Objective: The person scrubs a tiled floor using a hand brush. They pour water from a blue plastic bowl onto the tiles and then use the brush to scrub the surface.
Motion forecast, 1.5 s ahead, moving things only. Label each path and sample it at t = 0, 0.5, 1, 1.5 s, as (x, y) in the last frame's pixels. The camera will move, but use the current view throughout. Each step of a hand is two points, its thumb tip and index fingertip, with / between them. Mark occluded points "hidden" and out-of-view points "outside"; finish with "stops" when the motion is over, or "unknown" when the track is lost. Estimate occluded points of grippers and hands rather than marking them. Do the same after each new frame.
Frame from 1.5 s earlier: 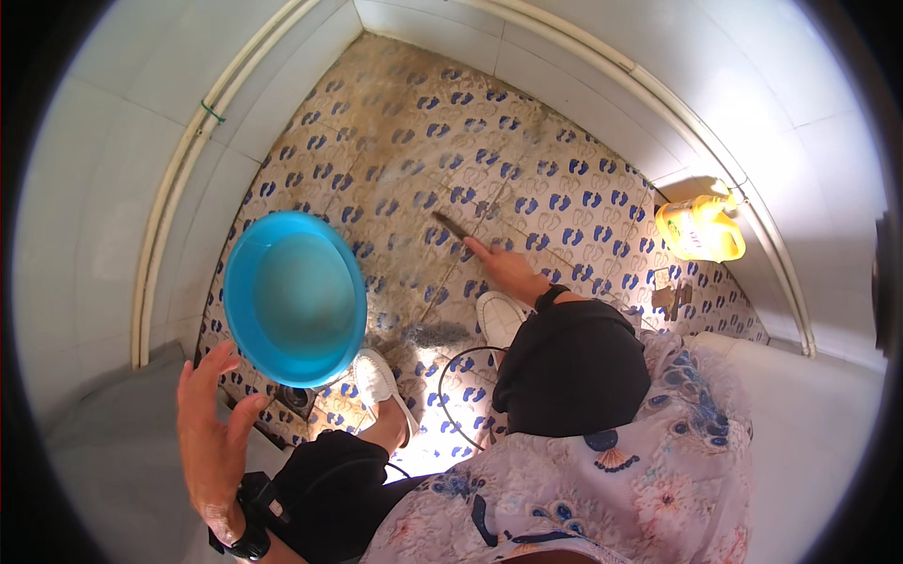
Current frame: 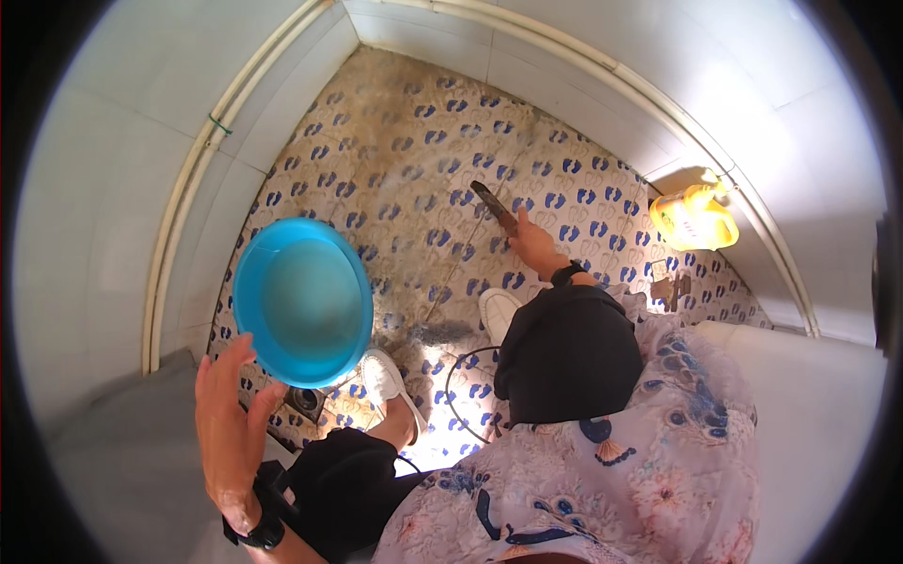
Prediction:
dark hand scrub brush: (497, 209) (568, 135) (622, 41) outside
left hand: (275, 392)/(248, 342) (286, 357)/(259, 314) (316, 346)/(291, 314) (307, 345)/(281, 313)
right hand: (519, 238)/(517, 211) (583, 152)/(582, 145) (684, 103)/(711, 76) (618, 78)/(648, 24)

